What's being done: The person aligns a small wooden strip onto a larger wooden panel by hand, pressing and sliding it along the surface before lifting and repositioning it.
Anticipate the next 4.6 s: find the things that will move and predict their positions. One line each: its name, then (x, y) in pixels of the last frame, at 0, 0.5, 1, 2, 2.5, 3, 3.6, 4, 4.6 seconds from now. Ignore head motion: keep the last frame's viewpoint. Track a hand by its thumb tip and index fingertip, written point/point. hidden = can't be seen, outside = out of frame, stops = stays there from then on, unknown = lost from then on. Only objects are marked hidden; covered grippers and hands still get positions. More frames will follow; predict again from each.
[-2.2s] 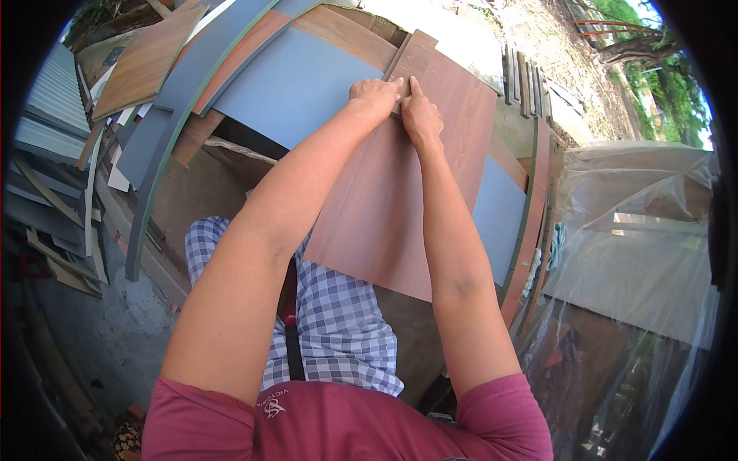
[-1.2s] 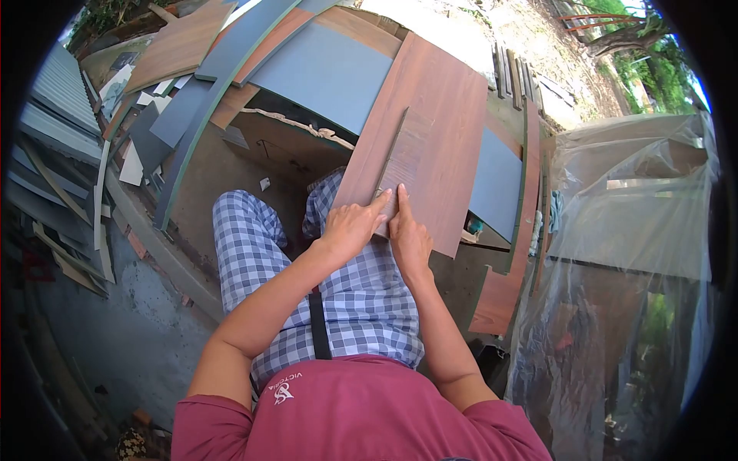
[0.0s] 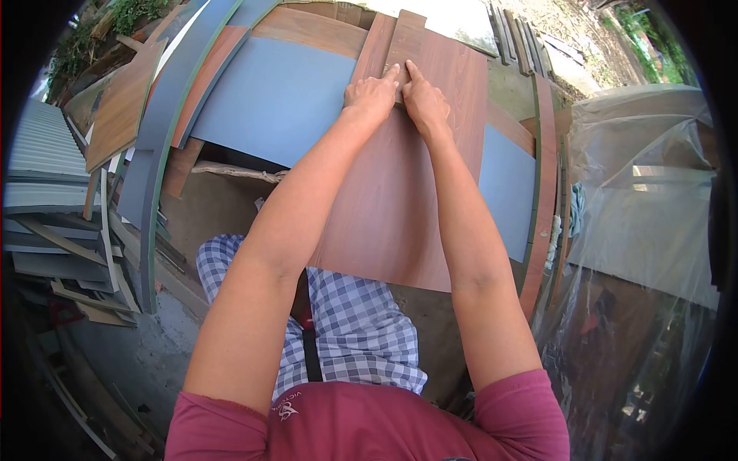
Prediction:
small brown wooden strip: (402, 52) (419, 105) (408, 208) (423, 100) (436, 72) (433, 120) (419, 241) (414, 205) (453, 106)
left hand: (395, 83)/(396, 67) (407, 149)/(408, 124) (390, 263)/(393, 232) (411, 141)/(414, 118) (424, 104)/(428, 88) (417, 167)/(421, 143) (393, 295)/(400, 266) (387, 261)/(394, 231) (434, 145)/(439, 124)
right hand: (412, 83)/(412, 65) (424, 151)/(427, 122) (405, 261)/(417, 229) (427, 144)/(431, 118) (440, 108)/(444, 87) (433, 170)/(440, 139) (407, 292)/(422, 261) (405, 260)/(416, 227) (451, 147)/(456, 122)

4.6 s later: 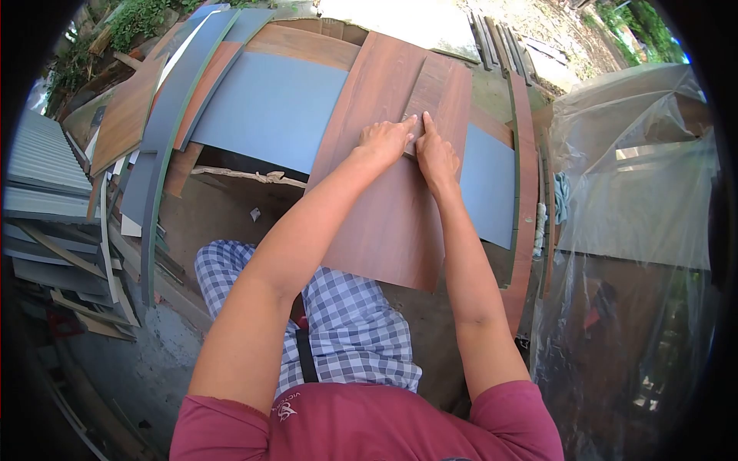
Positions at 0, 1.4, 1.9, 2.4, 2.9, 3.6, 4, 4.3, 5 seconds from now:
small brown wooden strip: (424, 101) (434, 226) (426, 192) (454, 128) (462, 105) (453, 215) (433, 248) (445, 199) (471, 107)
left hand: (409, 137)/(413, 119) (410, 275)/(417, 248) (404, 244)/(408, 217) (436, 165)/(440, 145) (446, 132)/(449, 116) (427, 262)/(434, 235) (408, 302)/(415, 274) (425, 251)/(429, 222) (461, 139)/(460, 119)
right hand: (425, 139)/(429, 117) (424, 275)/(439, 245) (419, 244)/(430, 213) (452, 166)/(455, 144) (462, 135)/(464, 116) (442, 263)/(455, 234) (424, 299)/(435, 269) (441, 246)/(449, 218) (471, 137)/(473, 118)

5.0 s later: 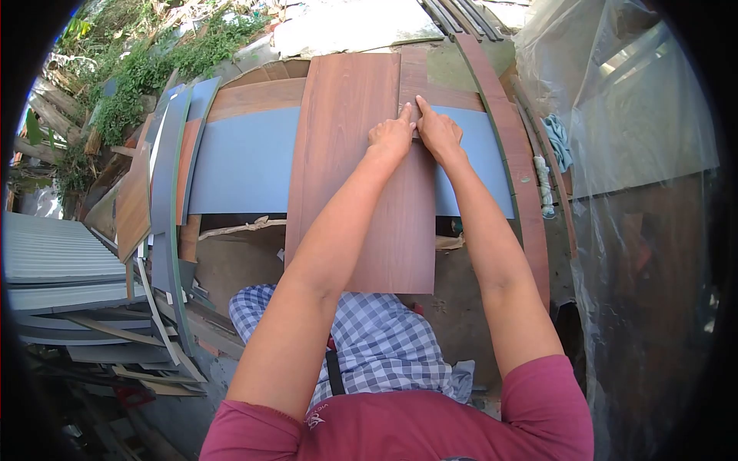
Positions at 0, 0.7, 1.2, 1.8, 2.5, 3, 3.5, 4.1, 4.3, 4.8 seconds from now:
small brown wooden strip: (413, 90) (408, 167) (383, 244) (384, 146) (389, 85) (385, 152) (354, 238) (351, 149) (357, 115) (360, 85)
left hand: (414, 126)/(407, 106) (405, 224)/(399, 194) (378, 308)/(372, 276) (386, 197)/(378, 170) (388, 121)/(382, 103) (385, 204)/(377, 176) (353, 301)/(345, 271) (352, 199)/(346, 172) (357, 157)/(351, 134) (359, 119)/(354, 100)
right hand: (424, 119)/(422, 99) (420, 215)/(422, 184) (394, 295)/(395, 263) (400, 187)/(398, 159) (400, 117)/(399, 95) (400, 197)/(399, 166) (370, 287)/(367, 256) (368, 187)/(366, 159) (371, 147)/(370, 123) (372, 113)/(372, 91)

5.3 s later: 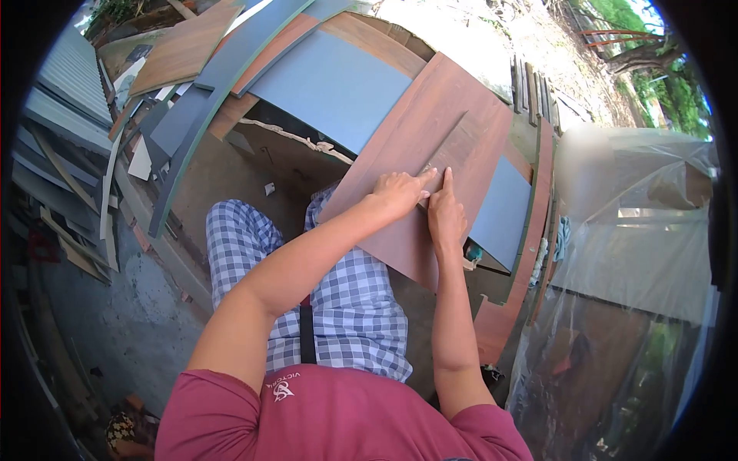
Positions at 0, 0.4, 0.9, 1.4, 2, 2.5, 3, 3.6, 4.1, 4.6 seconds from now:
small brown wooden strip: (449, 157) (391, 201) (425, 133) (458, 95) (456, 105) (395, 182) (369, 171) (419, 105) (442, 94) (429, 141)
left hand: (426, 192)/(431, 167) (360, 248)/(370, 218) (404, 170)/(410, 146) (444, 120)/(447, 104) (441, 131)/(443, 115) (370, 228)/(375, 199) (348, 215)/(353, 186) (409, 131)/(412, 113) (436, 111)/(433, 104) (416, 165)/(417, 157)
right hand: (439, 193)/(452, 172) (377, 245)/(396, 218) (419, 167)/(430, 147) (456, 118)/(462, 104) (454, 131)/(460, 116) (387, 222)/(404, 197) (367, 210)/(381, 184) (419, 130)/(430, 111) (441, 108)/(448, 92) (426, 162)/(436, 144)

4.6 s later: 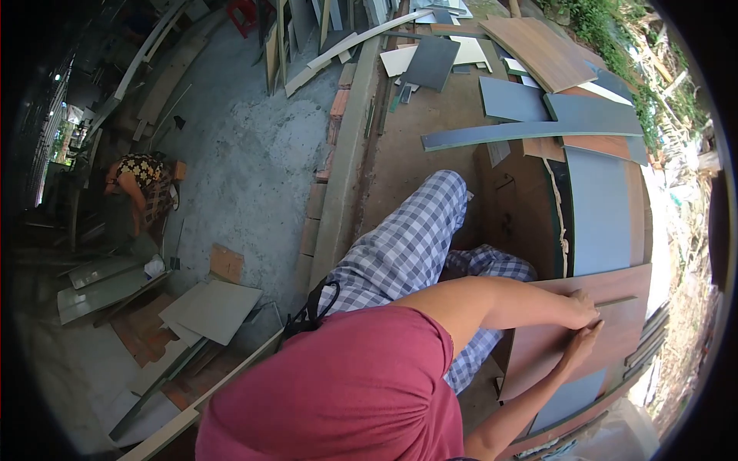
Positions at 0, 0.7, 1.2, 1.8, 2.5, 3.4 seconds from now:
small brown wooden strip: (604, 316) (579, 319) (594, 320) (588, 326) (628, 311) (556, 352)
left hand: (586, 321)/(589, 316) (546, 330)/(562, 319) (560, 330)/(577, 317) (554, 341)/(571, 324) (609, 316)/(619, 307) (520, 362)/(541, 347)
right hand: (590, 325)/(602, 320) (556, 332)/(572, 328) (572, 332)/(584, 331) (566, 340)/(580, 337) (618, 317)/(626, 316) (528, 364)/(546, 363)

